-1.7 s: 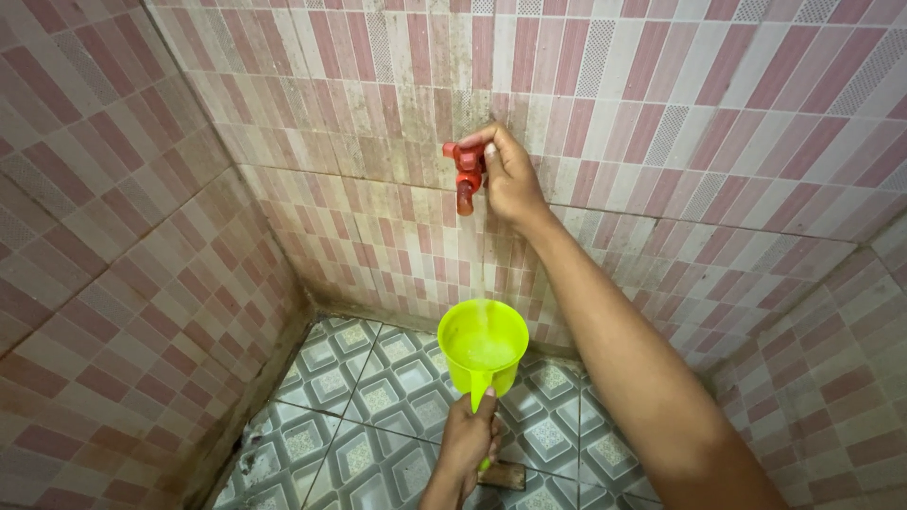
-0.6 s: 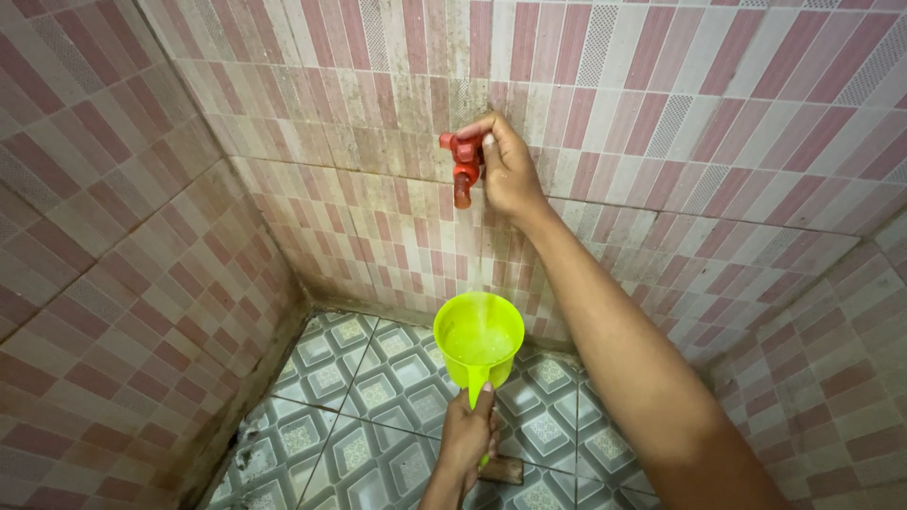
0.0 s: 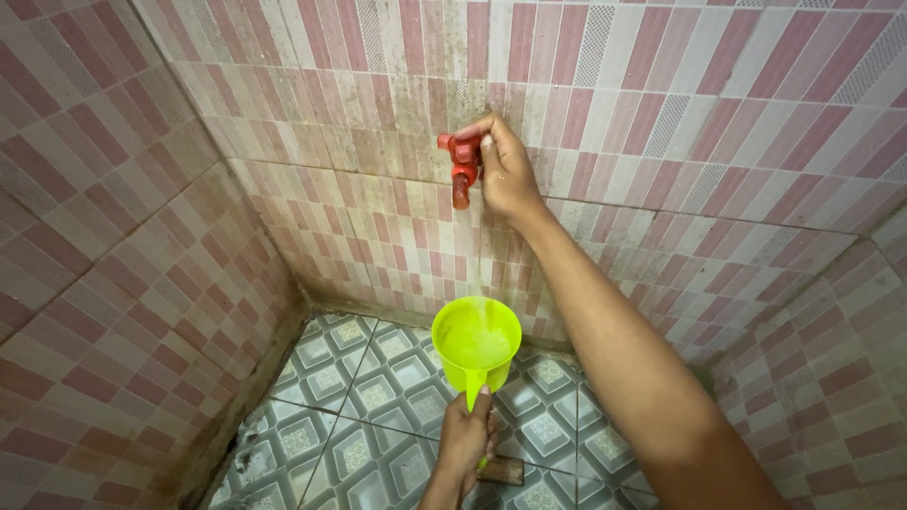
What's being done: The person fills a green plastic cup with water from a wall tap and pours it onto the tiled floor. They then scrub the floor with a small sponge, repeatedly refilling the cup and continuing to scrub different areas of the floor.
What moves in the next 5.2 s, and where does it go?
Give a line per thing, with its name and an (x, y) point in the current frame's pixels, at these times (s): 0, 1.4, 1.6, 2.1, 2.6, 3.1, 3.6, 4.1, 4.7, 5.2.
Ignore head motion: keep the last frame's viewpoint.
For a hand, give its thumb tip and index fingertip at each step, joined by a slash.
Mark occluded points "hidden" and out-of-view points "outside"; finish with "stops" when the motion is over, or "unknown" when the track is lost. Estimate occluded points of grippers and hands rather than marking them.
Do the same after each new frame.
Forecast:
left hand: (485, 386)/(492, 403) (488, 386)/(493, 403) (489, 386)/(493, 408) (489, 388)/(491, 408) (488, 390)/(493, 410) (488, 392)/(491, 412) stops
right hand: (484, 135)/(460, 140) (484, 137)/(461, 139) (486, 136)/(460, 138) (487, 140)/(463, 138) (490, 142)/(464, 140) (482, 142)/(465, 138) (473, 143)/(460, 137) (472, 146)/(461, 136) (470, 147)/(462, 139) (537, 193)/(553, 162)

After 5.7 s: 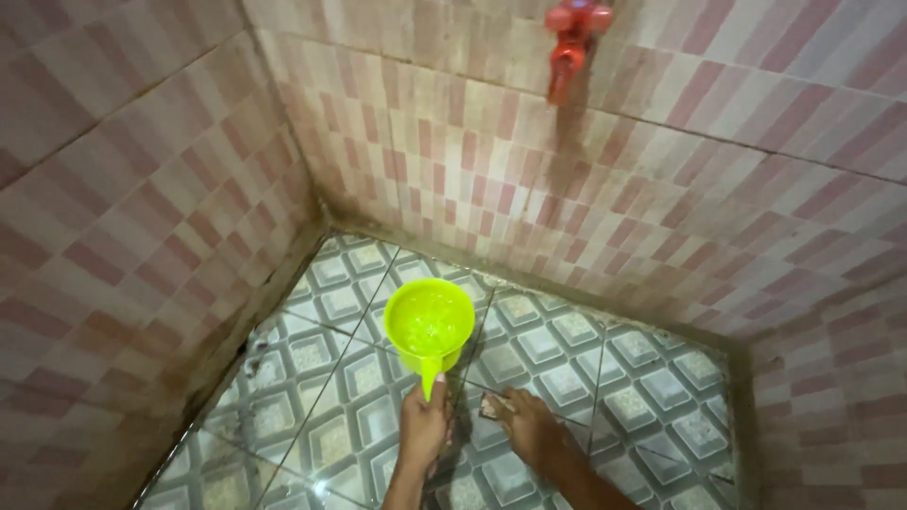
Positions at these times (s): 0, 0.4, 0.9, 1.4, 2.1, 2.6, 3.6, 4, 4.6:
lime green plastic cup with handle: (429, 324) (363, 375) (334, 417) (332, 429) (263, 495) outside outside outside (226, 484)
small tan scrubbing sponge: (497, 408) (494, 377) (468, 374) (403, 408) (402, 403) (306, 455) (337, 448) (352, 436) (313, 439)
left hand: (439, 375)/(442, 404) (373, 431)/(379, 430) (351, 478)/(343, 474) (347, 496)/(344, 496) outside outside outside outside outside
right hand: (504, 417)/(488, 395) (498, 375)/(505, 377) (479, 365)/(480, 356) (427, 389)/(425, 390) (430, 407)/(416, 377) (360, 448)/(338, 414) (384, 449)/(366, 417) (397, 438)/(386, 407) (367, 437)/(352, 425)

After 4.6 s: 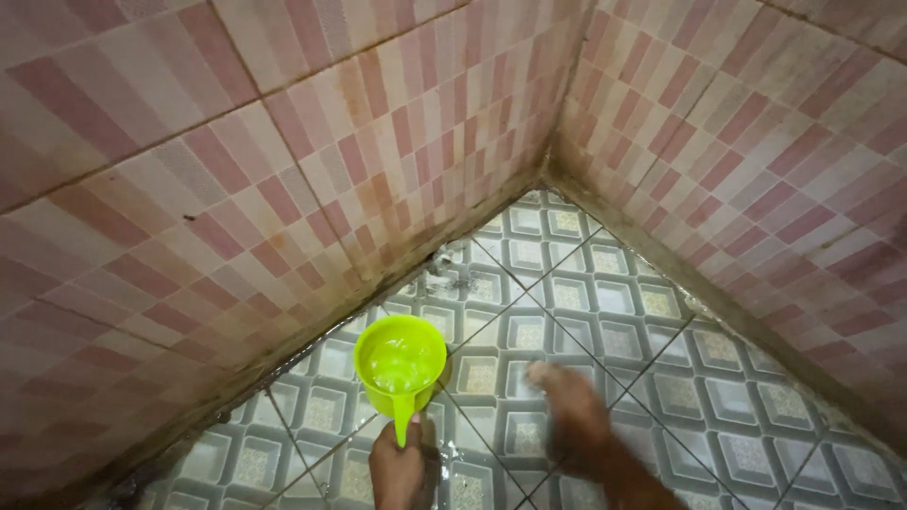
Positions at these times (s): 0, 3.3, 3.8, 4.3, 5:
lime green plastic cup with handle: (400, 363) hidden hidden (512, 340) (484, 341)
small tan scrubbing sponge: (541, 375) hidden hidden (582, 422) (578, 384)
right hand: (536, 392)/(528, 374) outside outside (576, 444)/(555, 426) (580, 400)/(569, 385)

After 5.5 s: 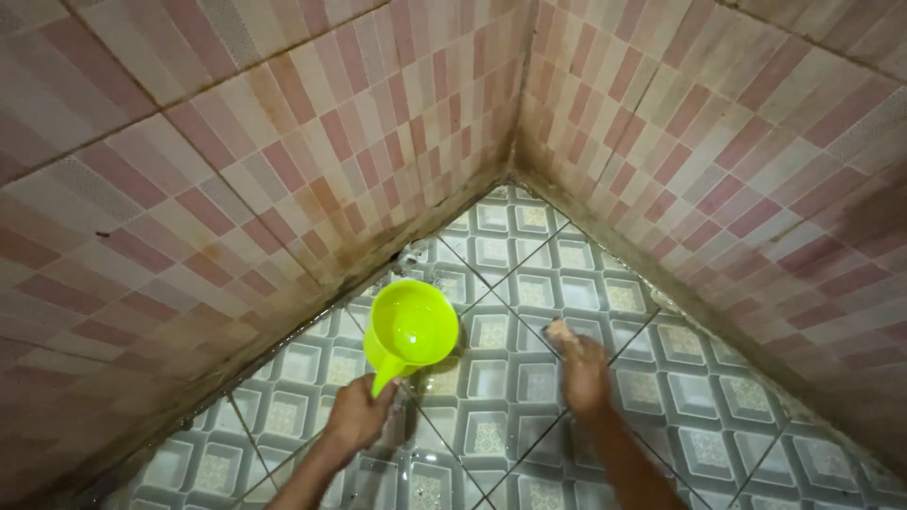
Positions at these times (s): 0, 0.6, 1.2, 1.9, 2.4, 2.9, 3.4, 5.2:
lime green plastic cup with handle: (411, 327) (389, 345) (392, 391) (424, 399) (423, 408) (406, 411) (373, 401) (368, 349)
small tan scrubbing sponge: (561, 336) (518, 359) (503, 402) (568, 449) (569, 422) (537, 420) (504, 421) hidden
left hand: (396, 381)/(393, 394) (365, 399)/(354, 433) (374, 455)/(368, 459) (406, 470)/(395, 475) (402, 480)/(391, 478) (385, 486)/(373, 490) (357, 477)/(348, 477) (368, 416)/(370, 423)
right hand: (568, 351)/(560, 338) (535, 378)/(515, 362) (519, 424)/(503, 404) (567, 455)/(567, 455) (573, 450)/(568, 423) (543, 449)/(532, 419) (498, 419)/(499, 422) (469, 412)/(475, 417)

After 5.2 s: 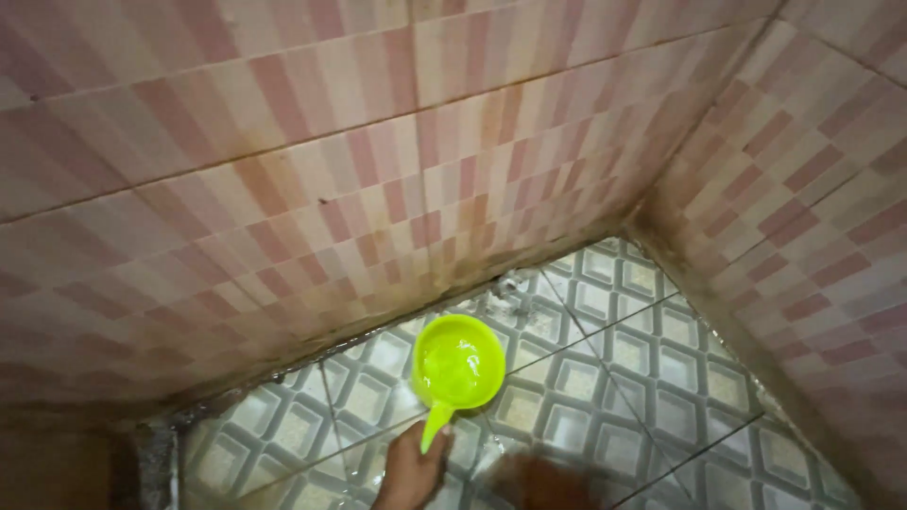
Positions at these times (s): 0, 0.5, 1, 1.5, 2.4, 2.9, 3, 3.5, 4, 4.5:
lime green plastic cup with handle: (458, 364) (434, 380) (415, 384) (428, 363) (441, 360) stops
small tan scrubbing sponge: hidden (537, 349) (539, 302) (493, 344) (515, 284) (510, 282) (507, 283) (505, 287) (504, 294) (527, 301)
left hand: (445, 430)/(441, 436) (435, 450)/(427, 456) (426, 453)/(416, 463) (441, 429)/(430, 444) (452, 423)/(441, 434) (449, 424)/(440, 437) (449, 424)/(440, 443) (451, 419)/(444, 439) (455, 417)/(446, 430) (455, 416)/(445, 430)
right hand: (518, 455)/(521, 461) (533, 344)/(528, 353) (543, 297)/(534, 305) (501, 343)/(497, 347) (516, 304)/(512, 288) (505, 314)/(503, 283) (498, 310)/(499, 280) (511, 293)/(507, 287) (502, 301)/(501, 292) (523, 301)/(529, 288)

